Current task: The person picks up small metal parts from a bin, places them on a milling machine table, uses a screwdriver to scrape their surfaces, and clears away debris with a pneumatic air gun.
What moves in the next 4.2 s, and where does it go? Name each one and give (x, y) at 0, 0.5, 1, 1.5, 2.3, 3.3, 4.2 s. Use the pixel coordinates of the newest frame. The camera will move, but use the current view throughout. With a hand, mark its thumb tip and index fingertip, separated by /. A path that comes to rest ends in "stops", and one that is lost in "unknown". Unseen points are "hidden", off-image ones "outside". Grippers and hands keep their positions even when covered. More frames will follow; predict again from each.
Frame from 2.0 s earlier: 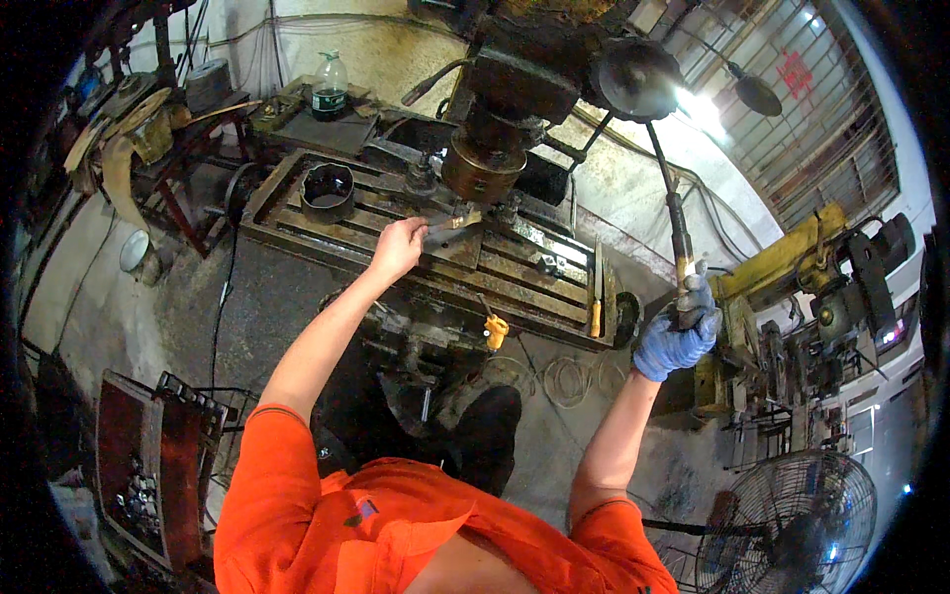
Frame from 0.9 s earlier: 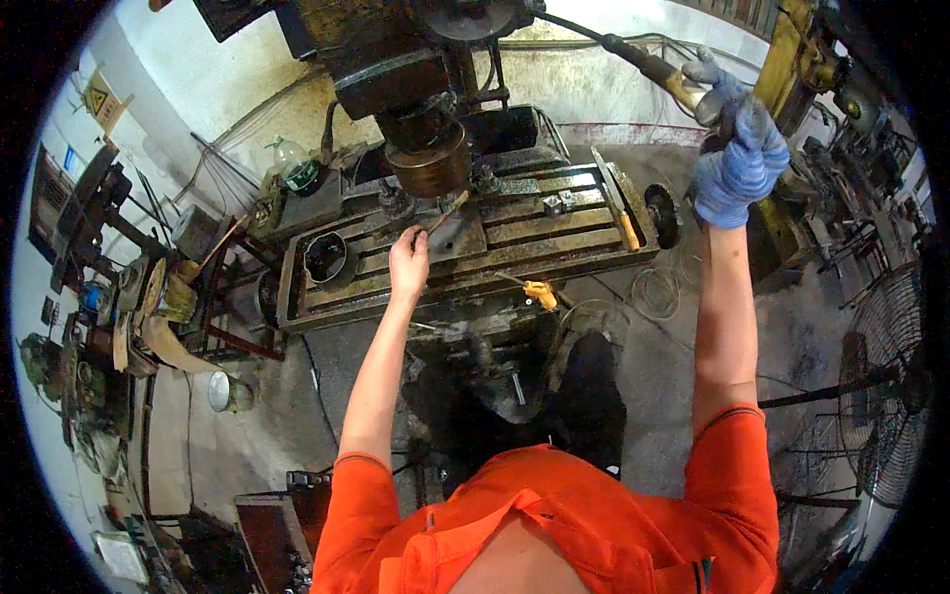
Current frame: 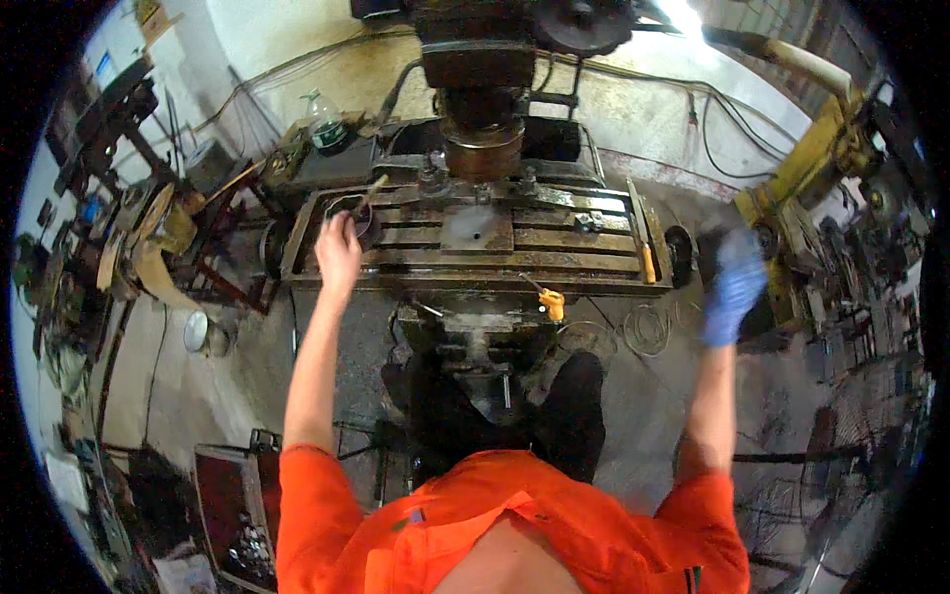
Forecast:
small wooden-handled brush: (367, 198) (343, 217) stops
yellow air gun with metal nozzle: (551, 301) (548, 298) (533, 272) (515, 238) (425, 401) (459, 384) (426, 385)
small metal block: (482, 193) (482, 193) (482, 193) (423, 271) (342, 392) hidden hidden
left hand: (346, 224)/(343, 217) (334, 240)/(327, 239) (312, 325)/(310, 317) (340, 342)/(339, 338) (328, 405)/(327, 392) (260, 546)/(251, 547) (293, 366)/(295, 365)
right hand: (716, 234)/(720, 221) (537, 313)/(543, 314) (547, 294)/(570, 289) (524, 263)/(538, 260) (448, 413)/(466, 402) (475, 407)/(490, 390) (440, 411)/(456, 388)

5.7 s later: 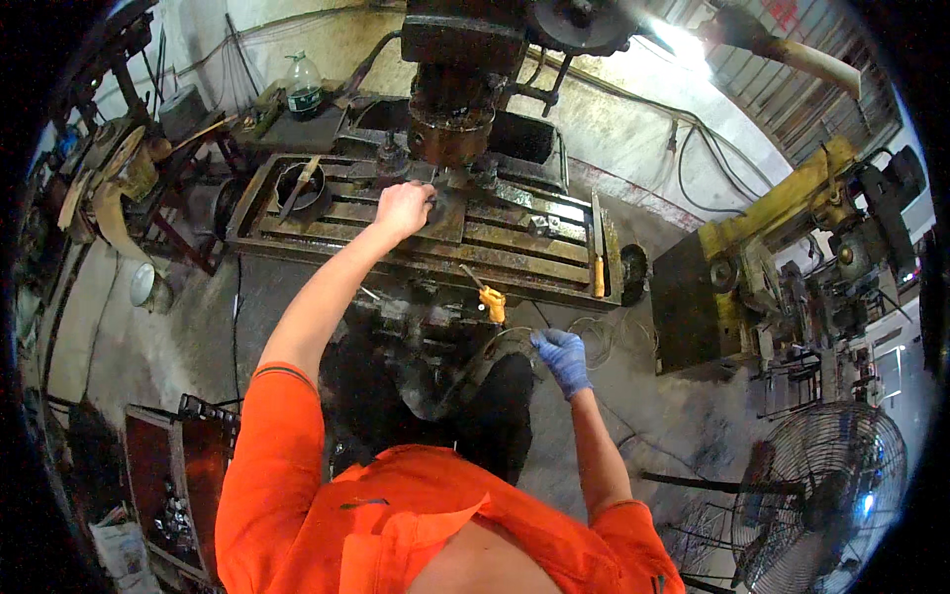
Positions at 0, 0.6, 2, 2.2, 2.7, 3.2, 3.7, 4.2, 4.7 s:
long machine feed lever: (764, 46) (764, 46) (693, 135) (689, 138) (678, 150) (668, 158) (663, 155) hidden hidden
small metal block: (430, 196) (438, 177) stops
left hand: (428, 206)/(430, 194) (436, 189)/(423, 176) (436, 188)/(422, 183) (434, 186)/(422, 176) (346, 227)/(344, 209) (271, 267)/(270, 251) (196, 302)/(191, 286) (164, 505)/(155, 499) (171, 477)/(165, 479)
right hand: (534, 339)/(536, 337) (647, 271)/(647, 266) (782, 238)/(742, 216) (774, 243)/(738, 222) (754, 253)/(715, 239) (727, 261)/(695, 250) (724, 247)/(707, 220) (742, 203)/(752, 206) (796, 182)/(803, 164)

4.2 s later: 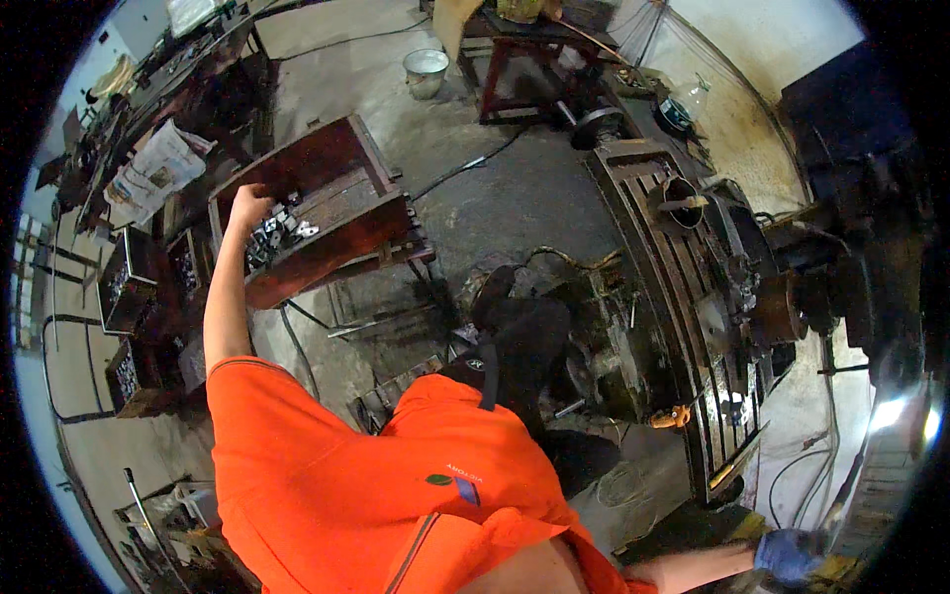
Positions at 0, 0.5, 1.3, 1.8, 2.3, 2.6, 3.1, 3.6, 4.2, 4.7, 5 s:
yellow air gun with metal nozzle: (674, 416) (674, 416) (674, 416) (665, 413) (728, 461) (720, 412) (713, 372) (745, 445) (674, 414) stops
small metal block: hidden hidden (341, 81) (547, 128) (577, 194) (604, 209) (654, 265) (724, 319) (731, 316) stops
left hand: (275, 196)/(273, 183) (305, 189)/(297, 182) (330, 73)/(342, 72) (524, 105)/(528, 104) (584, 167)/(578, 166) (597, 184)/(595, 189) (655, 251)/(649, 251) (718, 319)/(719, 306) (719, 320)/(725, 313) (726, 319)/(729, 300) (726, 317)/(731, 302)

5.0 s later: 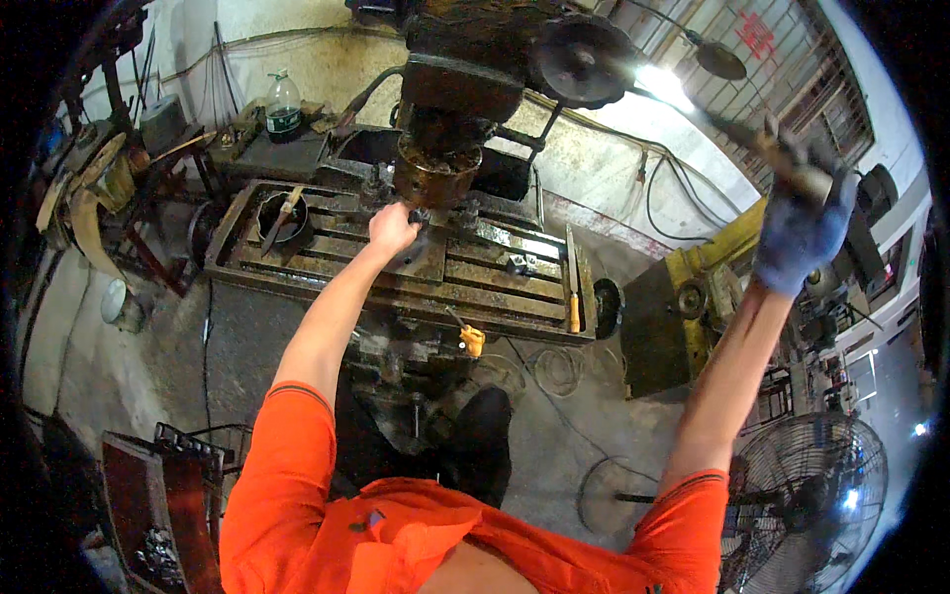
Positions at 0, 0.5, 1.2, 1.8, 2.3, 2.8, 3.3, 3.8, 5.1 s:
small wooden-handled brush: (282, 217) (282, 217) (277, 213) (397, 220) (408, 231) (414, 240) (392, 236) (402, 236) (311, 213)
long machine feed lever: (738, 134) (667, 177) (674, 179) (670, 182) (656, 188) (647, 197) (646, 195) (664, 195) hidden
left hand: (417, 227)/(409, 212) (415, 225)/(403, 213) (268, 238)/(265, 219) (392, 225)/(390, 219) (392, 243)/(392, 238) (393, 251)/(396, 245) (361, 248)/(363, 240) (372, 244)/(374, 237) (291, 228)/(289, 219)
right hand: (805, 176)/(809, 154) (740, 279)/(709, 266) (747, 274)/(721, 264) (741, 281)/(711, 268) (717, 289)/(689, 279) (696, 304)/(671, 277) (678, 285)/(681, 259) (706, 274)/(705, 256) (732, 231)/(740, 213)

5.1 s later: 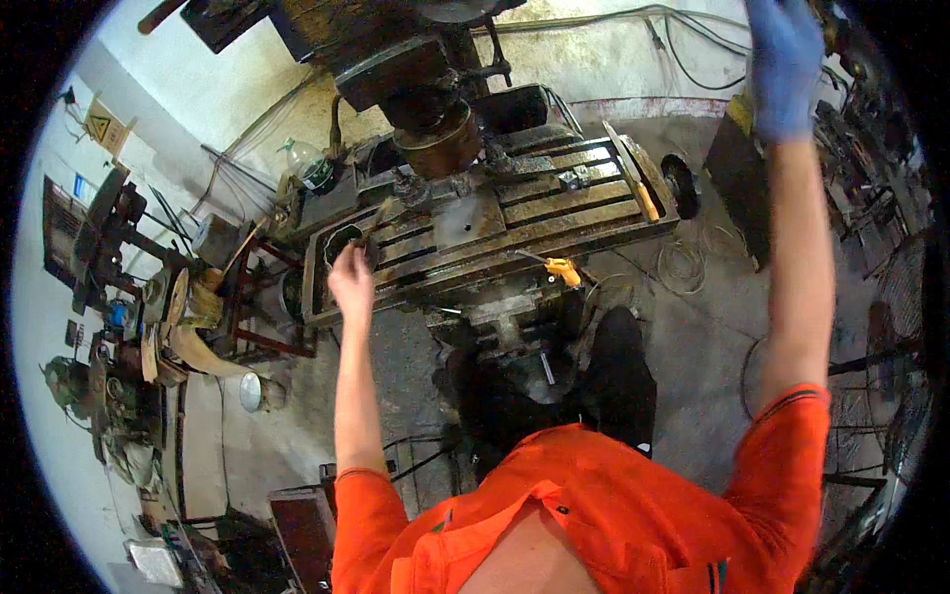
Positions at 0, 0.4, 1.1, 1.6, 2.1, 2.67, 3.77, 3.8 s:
small wooden-handled brush: (374, 224) (346, 228) (354, 242) stops
yellow air gun with metal nozzle: (561, 269) (576, 265) (541, 243) (499, 206) (493, 375) (489, 375) (494, 385) (492, 386)
small metal block: (463, 186) (463, 186) (463, 186) (451, 277) (442, 354) hidden hidden hidden
left hand: (364, 245)/(359, 238) (344, 255)/(337, 243) (335, 331)/(336, 334) (360, 350)/(356, 348) (424, 343)/(433, 347) (311, 567)/(306, 568) (292, 547)/(289, 551) (289, 534)/(287, 537)
right hand: (736, 40)/(734, 18) (587, 281)/(597, 275) (555, 265)/(576, 241) (515, 225)/(523, 220) (511, 382)/(533, 368) (521, 385)/(527, 375) (510, 405)/(534, 385) (507, 406)/(531, 386)

